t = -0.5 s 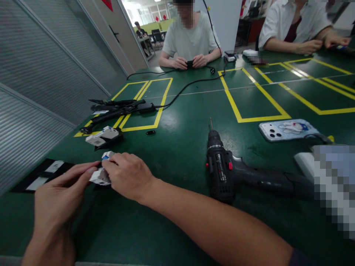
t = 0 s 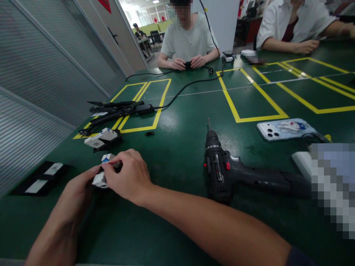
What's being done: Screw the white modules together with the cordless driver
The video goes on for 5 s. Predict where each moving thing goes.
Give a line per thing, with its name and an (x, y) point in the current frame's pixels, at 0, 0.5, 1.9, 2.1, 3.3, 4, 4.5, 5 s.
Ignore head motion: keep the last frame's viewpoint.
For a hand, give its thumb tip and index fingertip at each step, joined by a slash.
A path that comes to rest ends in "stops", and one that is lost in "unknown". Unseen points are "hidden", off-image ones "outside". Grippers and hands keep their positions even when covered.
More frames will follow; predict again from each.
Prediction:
white and blue module on black base: (104, 171) (110, 169) (180, 162) (184, 162) stops
right hand: (105, 166)/(112, 164) (112, 165)/(118, 146) (188, 166)/(177, 138) (193, 169)/(195, 145) (192, 166)/(192, 164) (193, 168)/(192, 163) (192, 170)/(192, 166) (192, 175)/(191, 171)

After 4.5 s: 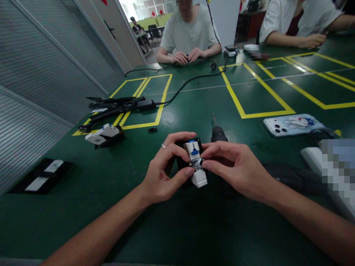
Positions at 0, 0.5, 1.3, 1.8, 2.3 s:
white and blue module on black base: (194, 160) (193, 160) (193, 160) (190, 161) (185, 154)
left hand: (193, 171)/(190, 163) (193, 173)/(188, 164) (198, 175)/(194, 138) (197, 168)/(193, 143) (185, 149)/(185, 141)
right hand: (202, 166)/(202, 161) (202, 171)/(201, 166) (205, 170)/(201, 167) (199, 171)/(197, 167) (263, 190)/(242, 155)

